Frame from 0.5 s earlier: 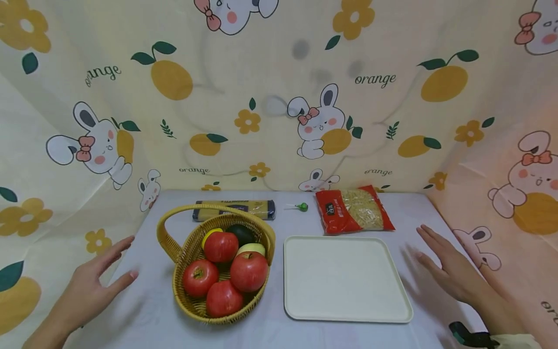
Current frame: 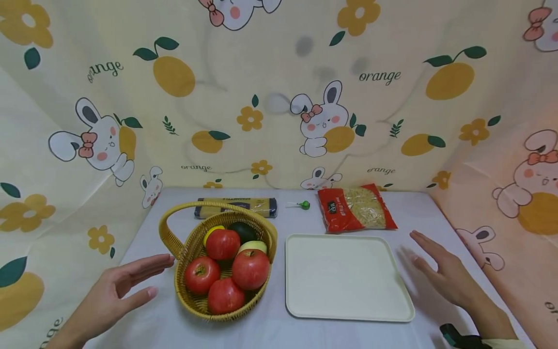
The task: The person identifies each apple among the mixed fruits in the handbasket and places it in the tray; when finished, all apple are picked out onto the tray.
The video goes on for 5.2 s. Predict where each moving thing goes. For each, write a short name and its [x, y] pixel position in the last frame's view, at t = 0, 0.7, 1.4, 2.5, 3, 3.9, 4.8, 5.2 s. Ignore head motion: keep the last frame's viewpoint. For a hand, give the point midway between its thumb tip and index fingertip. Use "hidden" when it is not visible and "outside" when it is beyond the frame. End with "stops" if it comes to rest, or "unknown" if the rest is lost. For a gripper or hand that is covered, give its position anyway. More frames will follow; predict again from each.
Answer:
red apple: [250, 269] [250, 269] [251, 268] [249, 260] [266, 266] [318, 274] [369, 260] [374, 258]
left hand: [173, 267] [234, 267] [255, 262] [258, 256] [273, 260] [327, 269] [378, 258] [380, 254]
right hand: [415, 243] [398, 250] [394, 254] stops

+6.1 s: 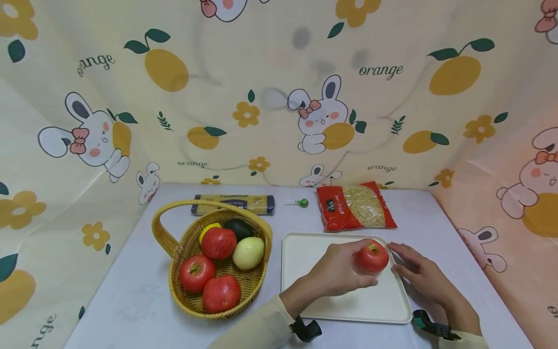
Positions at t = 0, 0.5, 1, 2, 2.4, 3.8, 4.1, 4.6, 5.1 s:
red apple: [219, 243] [219, 243] [219, 243] [220, 243] [219, 242] [254, 280] [286, 287] [333, 288] [357, 289]
left hand: [380, 262] [320, 275] [231, 256] [225, 234] [224, 236] [257, 274] [289, 280] [338, 284] [363, 285]

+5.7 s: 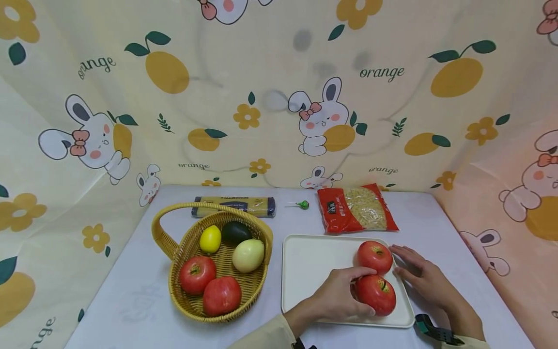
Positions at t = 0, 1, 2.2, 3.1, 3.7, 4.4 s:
red apple: [197, 275] [197, 275] [197, 275] [200, 273] [208, 265] [211, 260]
left hand: [382, 291] [377, 290] [230, 284] [211, 271] [221, 266] [221, 258]

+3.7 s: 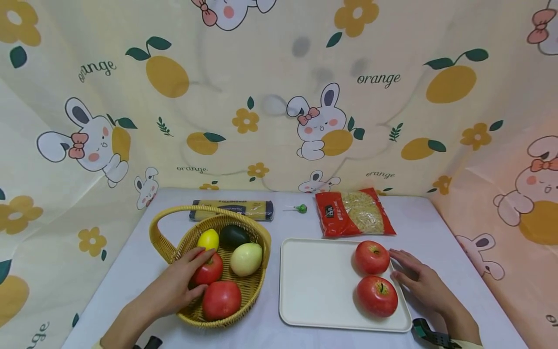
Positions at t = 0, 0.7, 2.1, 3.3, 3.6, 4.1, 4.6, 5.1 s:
red apple: [206, 269] [209, 264] [260, 284] [328, 264] [333, 260] stops
left hand: [218, 270] [218, 262] [265, 280] [336, 261] [342, 256] [345, 254] [344, 254] [339, 252]

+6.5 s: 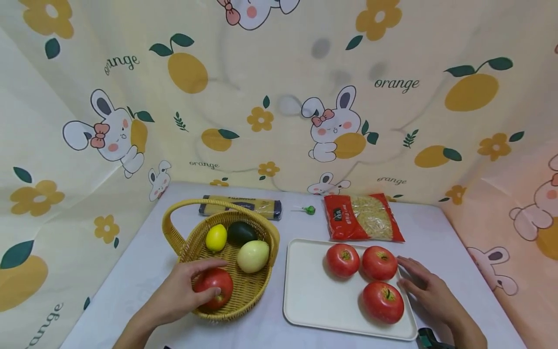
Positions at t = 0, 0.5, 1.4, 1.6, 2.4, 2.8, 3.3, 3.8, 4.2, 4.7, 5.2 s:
red apple: [214, 288] [216, 288] [215, 282] [216, 283] [225, 274] [244, 277] [280, 290] [314, 294] [333, 300] stops
left hand: [232, 277] [235, 274] [229, 280] [229, 283] [239, 274] [256, 276] [291, 287] [324, 291] [345, 297] [349, 299] [342, 297]

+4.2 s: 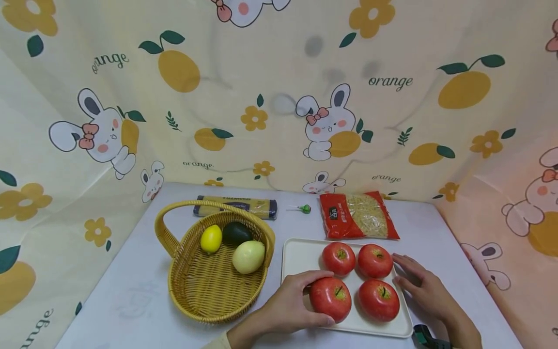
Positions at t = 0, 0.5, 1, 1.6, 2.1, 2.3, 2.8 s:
left hand: [341, 296] [345, 298] [339, 296] [343, 295] [318, 294] [296, 289] [182, 223]
right hand: [395, 268] [395, 268] [395, 268] [395, 268] [396, 268] [404, 262] [430, 226]

